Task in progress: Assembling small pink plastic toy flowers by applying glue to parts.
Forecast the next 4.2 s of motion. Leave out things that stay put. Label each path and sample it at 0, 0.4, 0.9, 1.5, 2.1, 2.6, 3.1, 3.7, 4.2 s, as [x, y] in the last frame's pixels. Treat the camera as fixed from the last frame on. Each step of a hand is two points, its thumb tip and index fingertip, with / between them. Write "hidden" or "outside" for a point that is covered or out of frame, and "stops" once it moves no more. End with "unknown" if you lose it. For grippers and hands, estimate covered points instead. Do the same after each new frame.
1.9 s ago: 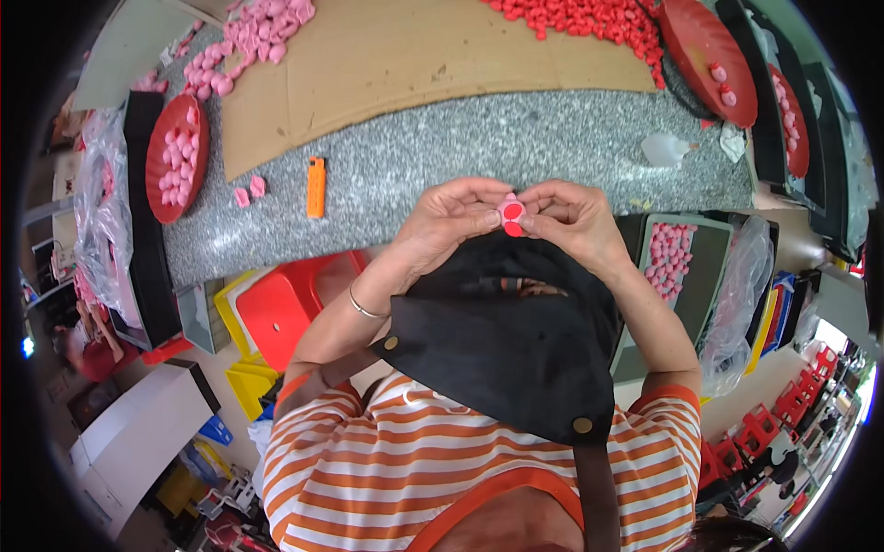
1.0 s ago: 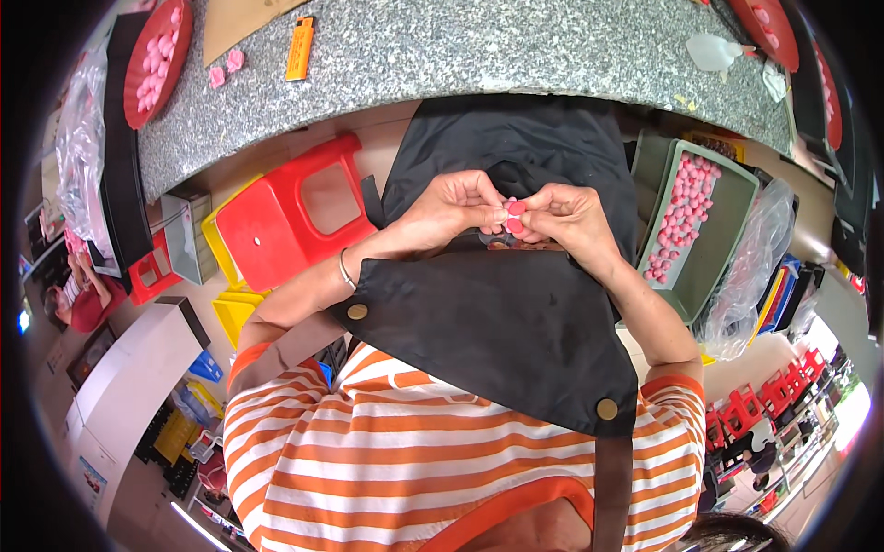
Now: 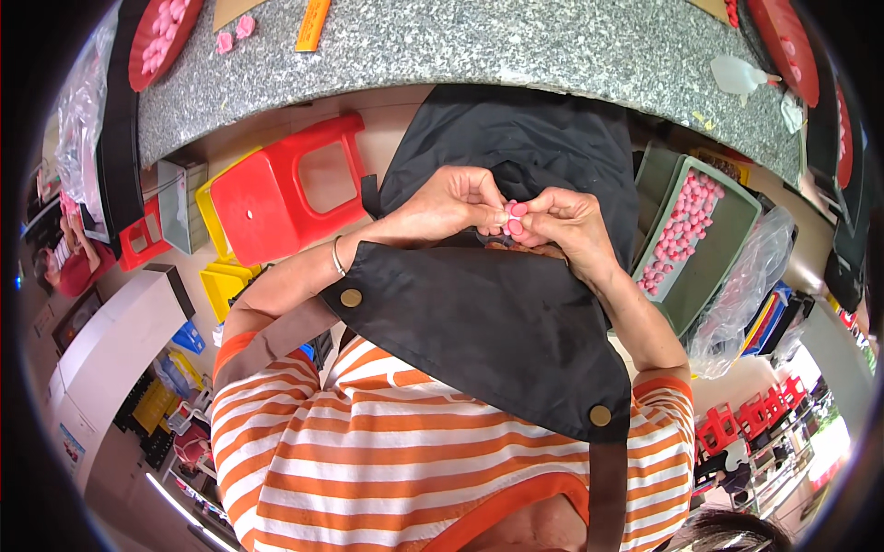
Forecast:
pink plastic toy with red feet: [515, 217] [533, 171] [566, 33] outside outside stops
left hand: [504, 215]/[497, 214] [522, 172]/[512, 170] [553, 34]/[537, 29] outside outside stops
right hand: [527, 215]/[522, 215] [546, 170]/[541, 167] [579, 34]/[572, 30] outside outside stops

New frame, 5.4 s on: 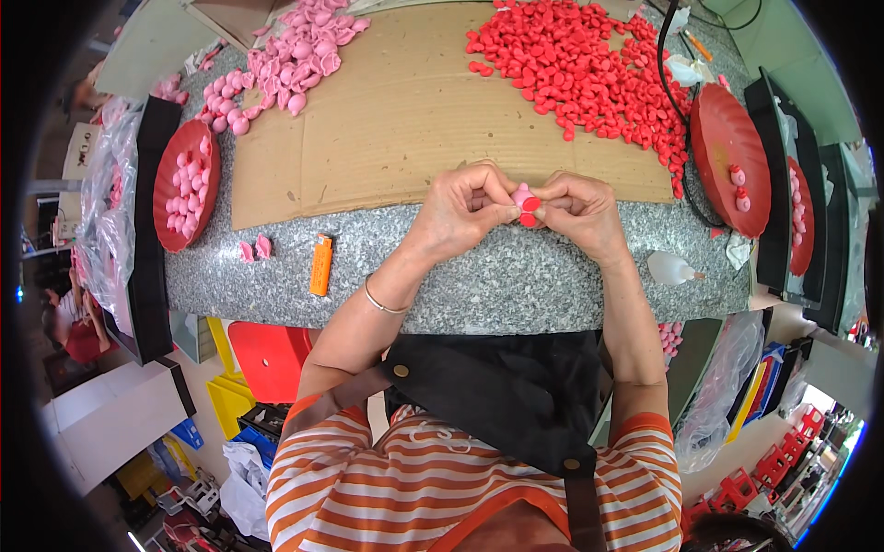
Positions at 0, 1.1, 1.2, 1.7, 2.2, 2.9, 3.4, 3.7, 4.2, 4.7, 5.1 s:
pink plastic toy with red feet: [528, 204] [527, 205] [527, 205] [528, 201] [519, 169] [530, 199] [528, 222] [520, 222] [509, 233] [514, 269] [493, 253]
right hand: [538, 210]/[533, 200] [536, 210]/[533, 199] [536, 210]/[532, 199] [537, 205]/[531, 193] [535, 178]/[527, 162] [529, 218]/[536, 183] [535, 247]/[541, 204] [525, 247]/[531, 207] [521, 256]/[527, 222] [515, 261]/[521, 246] [546, 218]/[531, 236]

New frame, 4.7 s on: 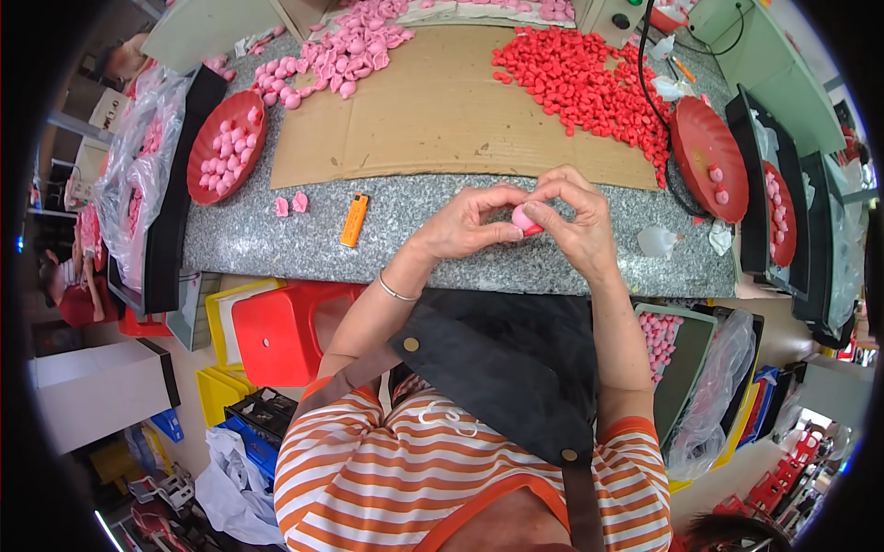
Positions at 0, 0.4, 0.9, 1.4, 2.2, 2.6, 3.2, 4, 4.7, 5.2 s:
pink plastic toy with red feet: [526, 219] [510, 207] [504, 213] [491, 199] [500, 203] [478, 193] [484, 200] [480, 200] [489, 205] [485, 209]
left hand: [520, 236]/[536, 205] [506, 224]/[520, 195] [500, 228]/[513, 196] [483, 209]/[503, 179] [495, 218]/[506, 186] [468, 201]/[489, 172] [481, 216]/[487, 180] [475, 212]/[477, 190] [473, 217]/[472, 201] [470, 217]/[469, 208]
right hand: [528, 210]/[533, 199] [552, 182]/[539, 201] [509, 205]/[510, 198] [531, 189]/[519, 185] [519, 176]/[515, 186] [534, 179]/[519, 196] [499, 194]/[498, 187] [484, 215]/[490, 186] [490, 222]/[495, 191] [486, 226]/[485, 198]

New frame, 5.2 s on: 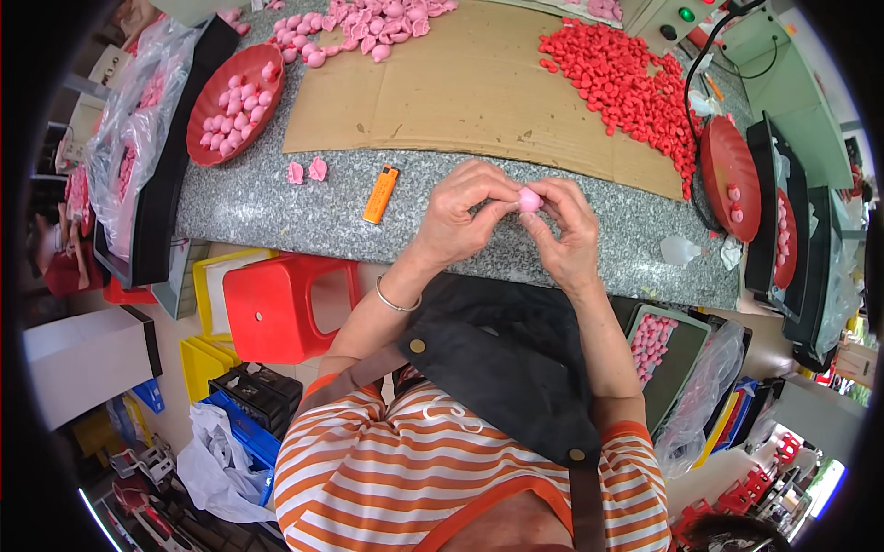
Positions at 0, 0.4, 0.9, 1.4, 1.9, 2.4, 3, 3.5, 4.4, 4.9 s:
pink plastic toy with red feet: [529, 200] [532, 192] [534, 207] [540, 212] [539, 217] [539, 218] [540, 215] [539, 210] [563, 119] [561, 125]
left hand: [513, 206]/[516, 198] [515, 197]/[514, 181] [521, 206]/[528, 194] [530, 220]/[536, 211] [532, 223]/[535, 217] [533, 230]/[538, 227] [537, 234]/[539, 223] [538, 228]/[539, 219] [560, 133]/[563, 123] [556, 143]/[560, 134]
right hand: [525, 217]/[530, 188] [526, 211]/[539, 184] [545, 215]/[547, 202] [549, 221]/[550, 212] [547, 225]/[548, 220] [546, 228]/[549, 225] [547, 227]/[549, 224] [546, 222]/[550, 221] [569, 130]/[571, 110] [568, 137]/[567, 118]

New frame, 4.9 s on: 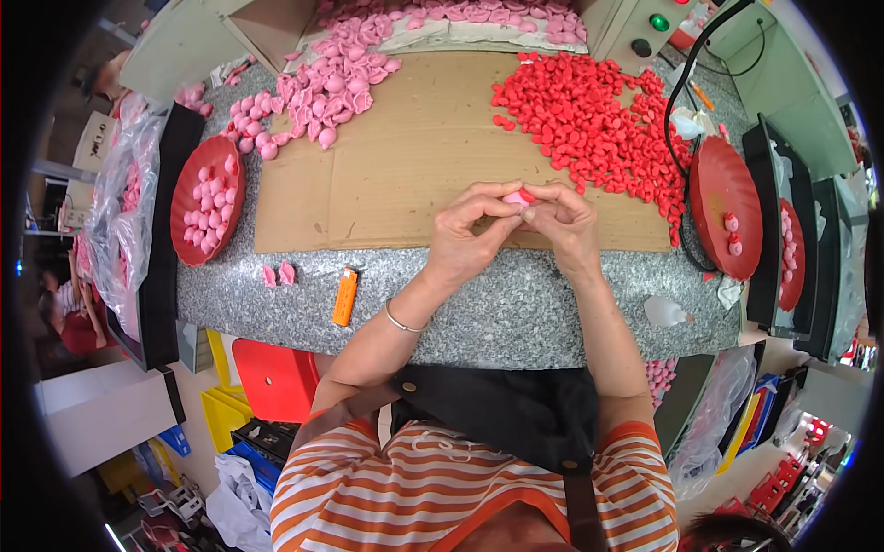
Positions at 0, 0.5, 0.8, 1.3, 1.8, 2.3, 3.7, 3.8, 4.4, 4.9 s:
pink plastic toy with red feet: [519, 199] [520, 200] [518, 200] [517, 203] [514, 201] [516, 206] [508, 203] [508, 205] [506, 204] [512, 216]
left hand: [515, 219]/[517, 210] [517, 221]/[519, 211] [514, 221]/[517, 212] [516, 222]/[519, 213] [514, 218]/[515, 202] [515, 220]/[520, 199] [509, 217]/[510, 197] [510, 217]/[511, 196] [509, 216]/[509, 190] [515, 226]/[517, 202]
right hand: [528, 210]/[526, 188] [527, 212]/[524, 192] [526, 213]/[523, 193] [525, 214]/[522, 196] [524, 212]/[520, 189] [528, 212]/[524, 197] [522, 213]/[518, 191] [522, 212]/[520, 187] [516, 216]/[517, 196] [525, 224]/[524, 210]

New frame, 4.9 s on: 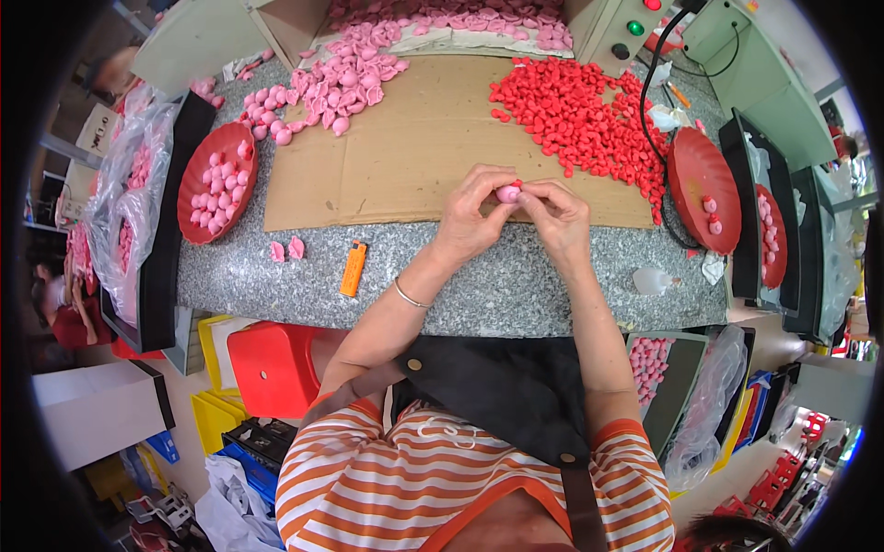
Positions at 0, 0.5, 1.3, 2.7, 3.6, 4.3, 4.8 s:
translucent glue squeeze bottle: [652, 282] [652, 282] [651, 279] [576, 263] [587, 262] [586, 265] [578, 265]
left hand: [512, 202]/[514, 179] [517, 201]/[515, 176] [512, 199]/[514, 189] [523, 218]/[521, 190] [522, 222]/[527, 191] [523, 222]/[521, 194] [519, 218]/[518, 190]
right hand: [521, 199]/[520, 186] [572, 283]/[570, 278] [638, 286]/[674, 275] [564, 272]/[575, 240] [574, 273]/[590, 244] [567, 272]/[590, 256] [557, 271]/[582, 251]

